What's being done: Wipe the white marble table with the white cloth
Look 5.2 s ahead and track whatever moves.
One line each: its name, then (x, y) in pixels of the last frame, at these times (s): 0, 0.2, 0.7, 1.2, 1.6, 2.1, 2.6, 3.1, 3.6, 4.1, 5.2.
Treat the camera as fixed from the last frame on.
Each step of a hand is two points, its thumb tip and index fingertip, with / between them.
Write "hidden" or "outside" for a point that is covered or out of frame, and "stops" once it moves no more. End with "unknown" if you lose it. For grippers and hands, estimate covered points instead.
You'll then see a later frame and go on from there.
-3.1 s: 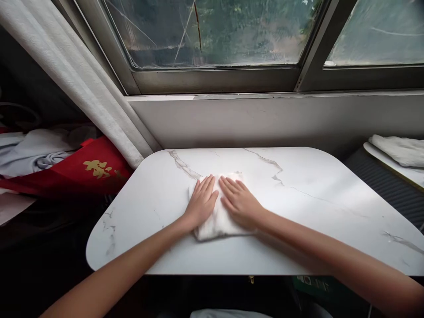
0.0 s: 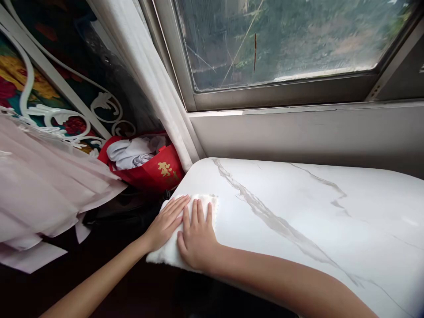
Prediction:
white folded cleaning cloth: (184, 231) (182, 234) (209, 176) (230, 173) (237, 218) (267, 231) (280, 174) (305, 201) (371, 286) (333, 189) outside
left hand: (182, 214)/(192, 198) (182, 218)/(191, 202) (212, 166)/(216, 161) (229, 165)/(232, 159) (235, 205)/(238, 191) (264, 218)/(263, 199) (278, 164)/(276, 157) (303, 188)/(299, 175) (371, 270)/(353, 233) (333, 179)/(327, 168) outside
right hand: (178, 232)/(185, 206) (175, 234)/(185, 206) (212, 171)/(215, 160) (231, 168)/(233, 158) (239, 215)/(237, 194) (267, 223)/(262, 200) (284, 166)/(281, 157) (309, 192)/(304, 177) (369, 274)/(367, 240) (337, 180)/(328, 168) outside

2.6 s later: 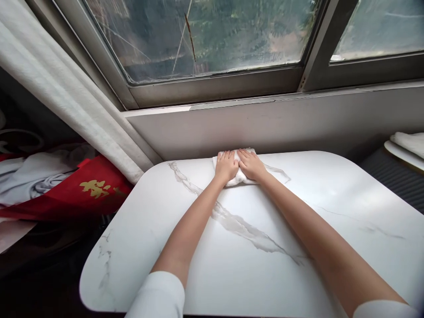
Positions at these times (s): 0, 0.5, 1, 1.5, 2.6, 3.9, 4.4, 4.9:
white folded cleaning cloth: (238, 169) (258, 193) (306, 266) (281, 176) (417, 284) (372, 210) (382, 273) (304, 176)
left hand: (234, 159)/(233, 152) (255, 181)/(252, 168) (306, 251)/(293, 218) (280, 167)/(275, 157) outside/(399, 232) (382, 203)/(360, 181) (391, 263)/(370, 226) (302, 162)/(297, 154)
right hand: (240, 160)/(237, 151) (260, 184)/(256, 169) (305, 254)/(301, 225) (283, 167)/(276, 157) outside/(406, 236) (378, 203)/(360, 182) (388, 263)/(381, 227) (305, 166)/(299, 156)

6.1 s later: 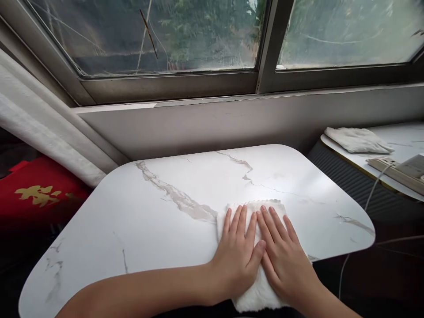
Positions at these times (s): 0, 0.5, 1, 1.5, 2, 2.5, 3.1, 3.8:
white folded cleaning cloth: (258, 254) (240, 185) (225, 162) (223, 220) (197, 247) (193, 172) (176, 178) (122, 274)
left hand: (262, 241)/(260, 213) (240, 173)/(236, 164) (224, 152)/(221, 147) (228, 210)/(223, 190) (196, 227)/(202, 203) (189, 162)/(193, 154) (174, 167)/(179, 158) (123, 243)/(139, 219)
right hand: (258, 246)/(257, 214) (241, 176)/(238, 165) (225, 153)/(222, 147) (227, 211)/(220, 190) (193, 245)/(195, 212) (194, 163)/(193, 157) (176, 170)/(179, 161) (112, 277)/(127, 229)

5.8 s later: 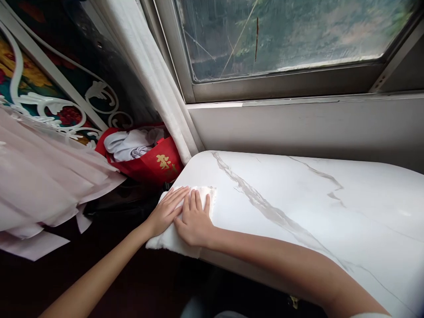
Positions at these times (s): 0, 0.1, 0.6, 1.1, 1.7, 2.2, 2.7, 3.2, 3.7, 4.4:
white folded cleaning cloth: (184, 220) (187, 209) (210, 164) (215, 170) (233, 245) (239, 183) (249, 164) (273, 221) (294, 219) (291, 175)
left hand: (183, 204)/(191, 191) (185, 194)/(194, 183) (211, 155)/(215, 151) (215, 160)/(219, 155) (230, 230)/(237, 205) (239, 172)/(240, 164) (249, 155)/(249, 149) (274, 209)/(274, 191) (295, 205)/(294, 190) (291, 165)/(288, 158)
right hand: (176, 215)/(186, 194) (183, 202)/(190, 185) (211, 159)/(214, 150) (215, 165)/(218, 155) (232, 246)/(227, 214) (240, 178)/(240, 164) (251, 159)/(250, 150) (279, 221)/(272, 197) (298, 213)/(292, 191) (296, 170)/(290, 160)

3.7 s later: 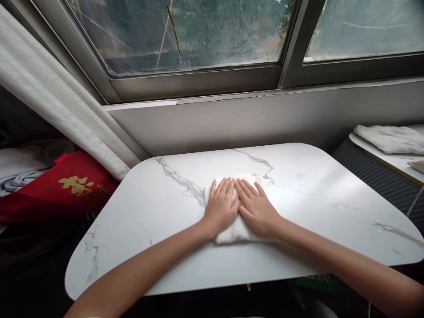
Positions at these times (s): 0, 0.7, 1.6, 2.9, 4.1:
white folded cleaning cloth: (237, 208) (235, 167) (269, 202) (334, 241) (315, 165)
left hand: (236, 195)/(236, 181) (233, 158)/(231, 151) (268, 191)/(266, 176) (344, 231)/(322, 202) (313, 157)/(303, 147)
right hand: (239, 202)/(233, 183) (237, 162)/(232, 153) (272, 194)/(263, 177) (337, 234)/(328, 207) (312, 157)/(302, 149)

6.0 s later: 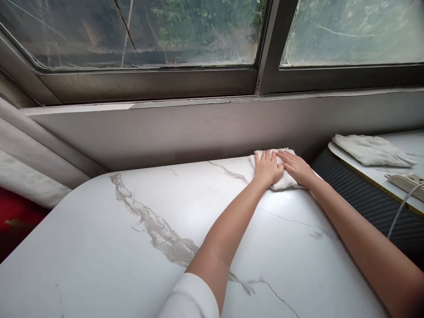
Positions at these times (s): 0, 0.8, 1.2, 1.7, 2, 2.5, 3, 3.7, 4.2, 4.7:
white folded cleaning cloth: (279, 170) (310, 306) (274, 221) (244, 172) (245, 187) outside (205, 211) (201, 183) outside (160, 215)
left hand: (280, 163)/(273, 152) (325, 299)/(305, 245) (275, 204)/(272, 187) (244, 159)/(240, 152) (244, 172)/(241, 163) (240, 289)/(242, 246) (204, 196)/(208, 183) (196, 172)/(198, 162) outside/(175, 274) (158, 197)/(167, 184)
right hand: (282, 162)/(274, 154) (317, 291)/(308, 254) (277, 211)/(272, 192) (245, 163)/(244, 153) (246, 178)/(244, 165) (234, 296)/(231, 258) (208, 203)/(207, 183) (201, 176)/(200, 164) outside/(155, 282) (156, 208)/(160, 187)

